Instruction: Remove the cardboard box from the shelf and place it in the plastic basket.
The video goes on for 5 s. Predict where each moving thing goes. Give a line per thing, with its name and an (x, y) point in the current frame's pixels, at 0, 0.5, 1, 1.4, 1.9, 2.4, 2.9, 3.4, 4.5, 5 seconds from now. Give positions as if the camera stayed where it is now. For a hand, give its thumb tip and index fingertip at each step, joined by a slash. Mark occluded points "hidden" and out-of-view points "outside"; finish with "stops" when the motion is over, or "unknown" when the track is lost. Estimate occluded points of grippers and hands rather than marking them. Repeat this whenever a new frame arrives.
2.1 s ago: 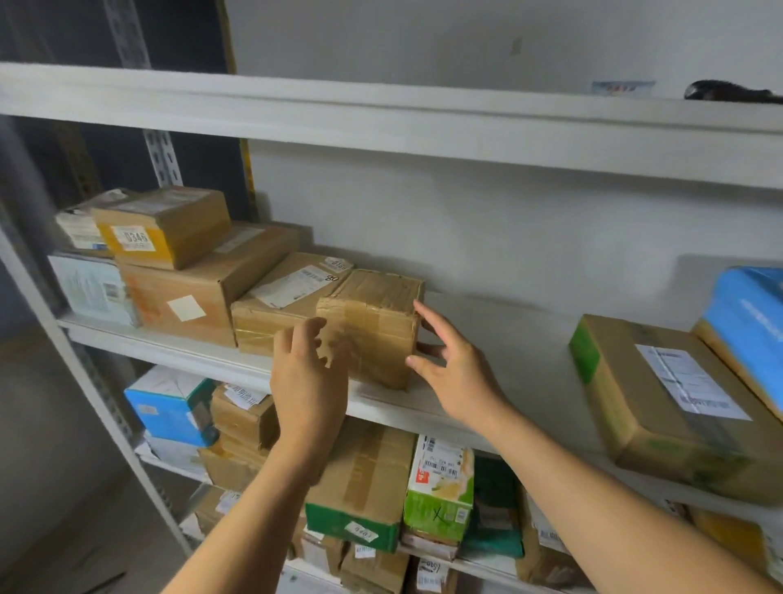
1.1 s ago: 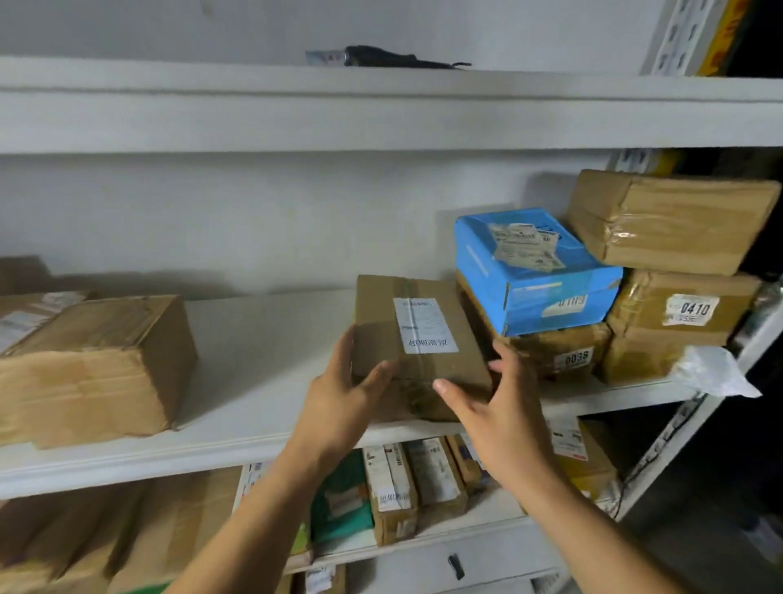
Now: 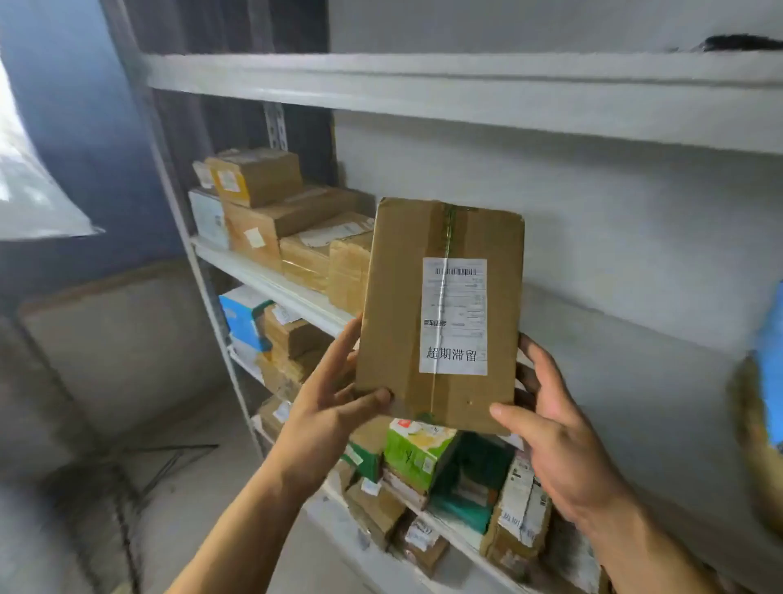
large flat cardboard box with green tape: (442, 315) outside hidden hidden hidden hidden hidden hidden hidden hidden
left hand: (389, 398)/(366, 317) outside unknown
right hand: (495, 403)/(506, 332) outside/(127, 574) unknown

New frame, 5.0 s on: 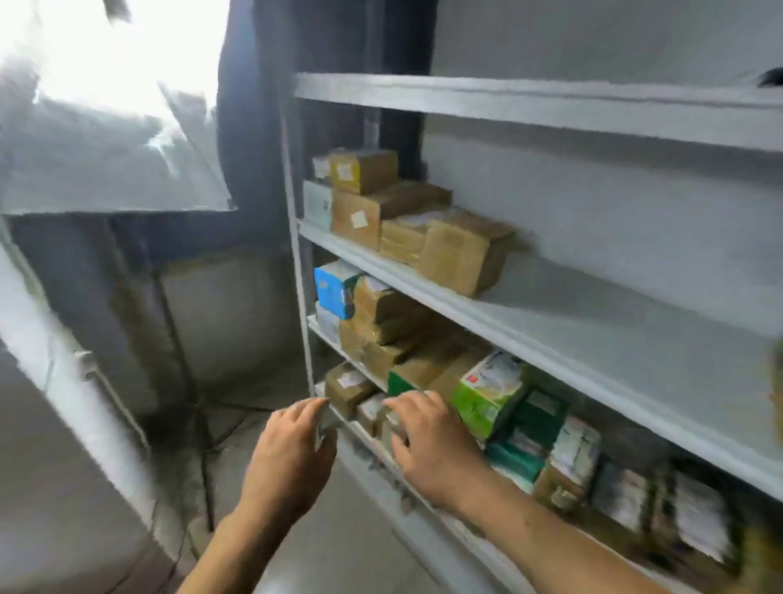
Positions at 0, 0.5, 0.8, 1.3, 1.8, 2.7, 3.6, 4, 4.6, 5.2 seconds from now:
blue box with white labels: hidden outside outside outside (702, 280) (637, 293) (628, 311) (614, 288) (606, 305) (478, 207)
left hand: (333, 444)/(326, 408) (562, 367)/(573, 331) outside/(767, 328) outside (645, 289)/(648, 282) (586, 259)/(590, 231) (587, 248)/(576, 277) (599, 273)/(595, 243) (571, 290)/(574, 252) (444, 184)/(442, 156)
right hand: (395, 435)/(388, 404) (630, 399)/(639, 360) outside outside (750, 312)/(774, 306) (692, 319)/(691, 282) (685, 291)/(673, 289) (639, 303)/(625, 303) (649, 285)/(631, 288) (501, 180)/(504, 182)

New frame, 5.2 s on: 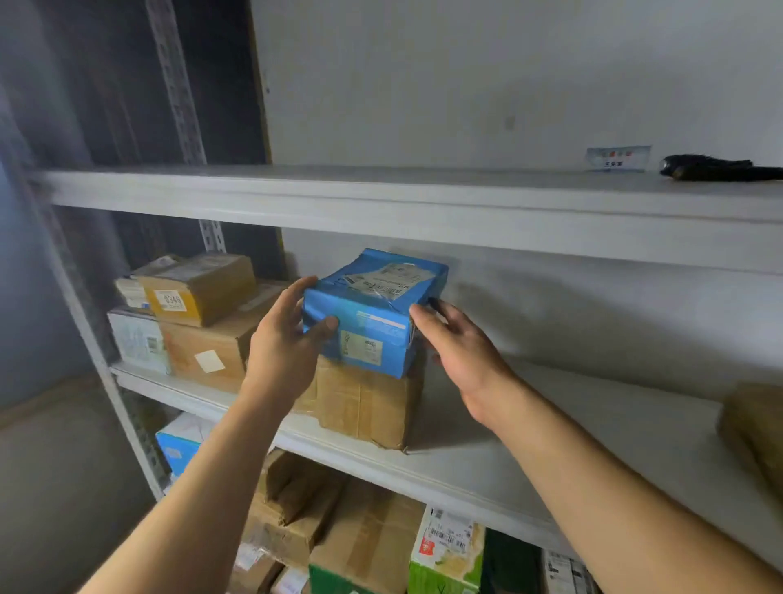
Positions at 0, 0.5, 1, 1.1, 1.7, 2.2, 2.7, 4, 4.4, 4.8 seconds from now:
blue box with white labels: (374, 309) (309, 313) (319, 307) stops
worn taped cardboard box labeled 0038: (755, 435) (755, 435) (755, 435) (755, 435) (755, 435) outside (696, 454) (645, 417) (630, 408) (591, 407)
left hand: (331, 318)/(319, 280) (251, 314)/(232, 286) (284, 300)/(279, 282) (340, 307)/(344, 300) outside/(727, 424) outside (726, 410)/(748, 428) (669, 453)/(637, 441) (622, 400)/(634, 438) (563, 423)/(556, 366)
right hand: (410, 306)/(411, 299) (319, 297)/(334, 285) (371, 308)/(377, 297) (423, 326)/(422, 313) outside outside outside (779, 426)/(703, 389) (705, 412)/(656, 415) (673, 428)/(656, 385)

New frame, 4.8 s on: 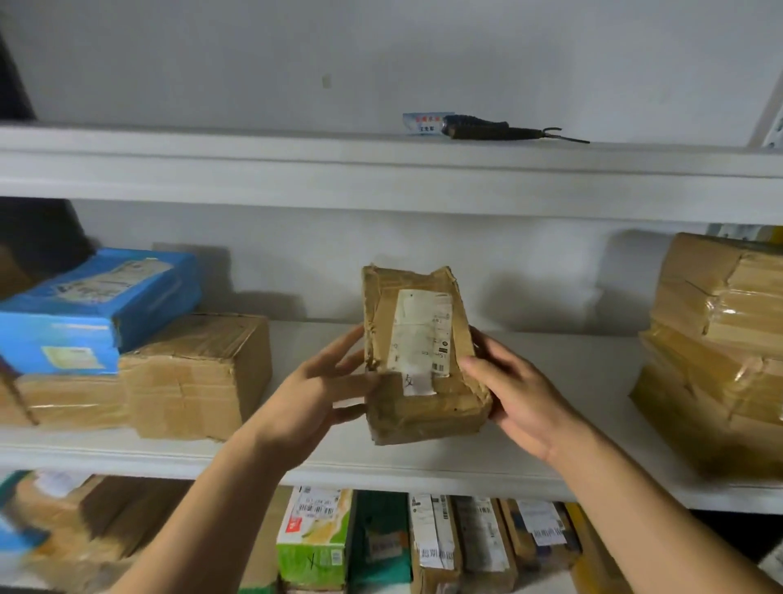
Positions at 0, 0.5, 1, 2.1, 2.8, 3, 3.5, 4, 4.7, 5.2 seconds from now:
worn taped cardboard box labeled 0038: (422, 355) (292, 311) (201, 302) (189, 309) stops
small cardboard box with barcode shipping label: (724, 290) (724, 290) (724, 290) (724, 290) (724, 290) (724, 290) (722, 296) (676, 301) (451, 325) (379, 348)
left hand: (374, 376)/(374, 324) (197, 274)/(215, 281) (97, 282)/(107, 263) (87, 301)/(95, 285) (426, 376)/(417, 343) (531, 378)/(519, 343) outside/(750, 249) (695, 282)/(664, 301) (411, 376)/(400, 326) (353, 426)/(333, 349)
right hand: (466, 360)/(458, 326) (319, 321)/(311, 279) (208, 274)/(213, 265) (204, 311)/(240, 274) (512, 388)/(507, 350) (614, 409)/(608, 376) outside outside (502, 393)/(500, 317) (449, 417)/(442, 343)

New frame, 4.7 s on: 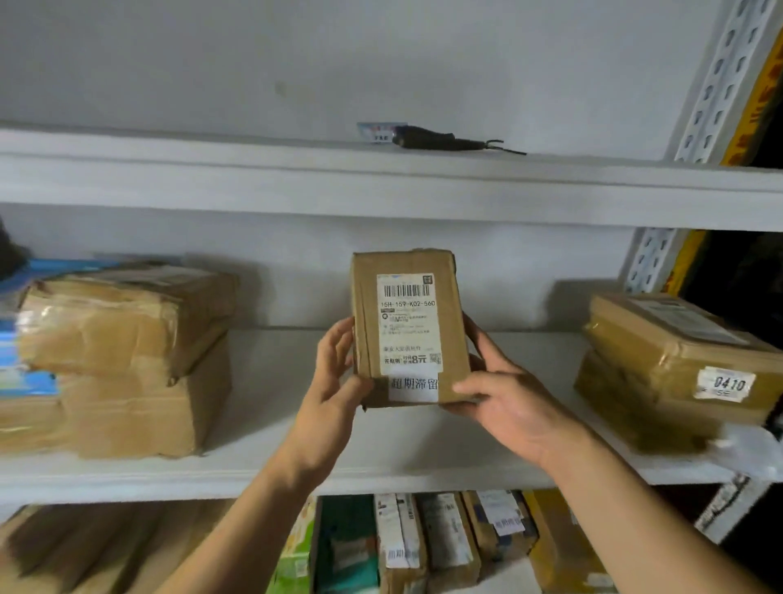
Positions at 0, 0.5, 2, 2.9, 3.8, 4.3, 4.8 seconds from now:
small cardboard box with barcode shipping label: (410, 327) (348, 358) hidden hidden hidden hidden hidden
left hand: (368, 377)/(357, 328) (310, 428)/(289, 353) unknown
right hand: (454, 387)/(452, 316) (404, 414)/(397, 343) unknown

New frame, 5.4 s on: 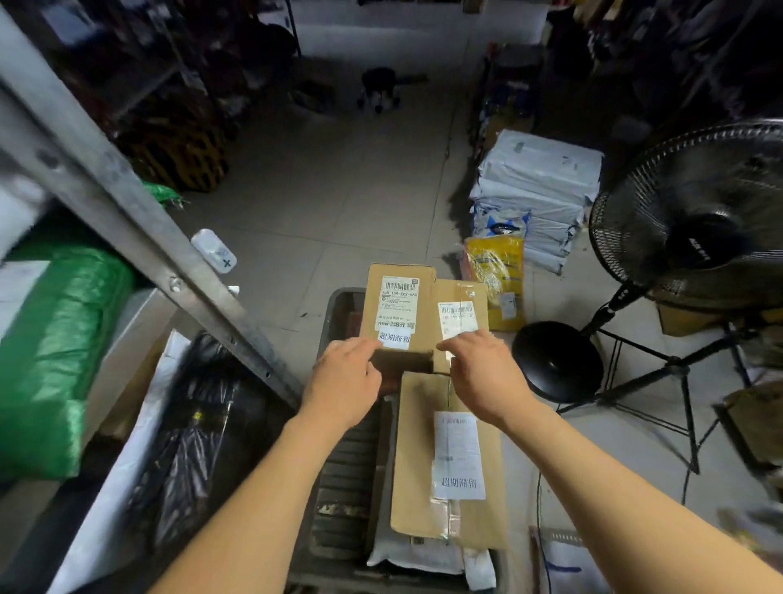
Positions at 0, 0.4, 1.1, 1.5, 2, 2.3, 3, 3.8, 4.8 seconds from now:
left hand: (371, 361)/(381, 337) (487, 467)/(505, 437) unknown
right hand: (455, 356)/(437, 341) (569, 541)/(561, 508) unknown

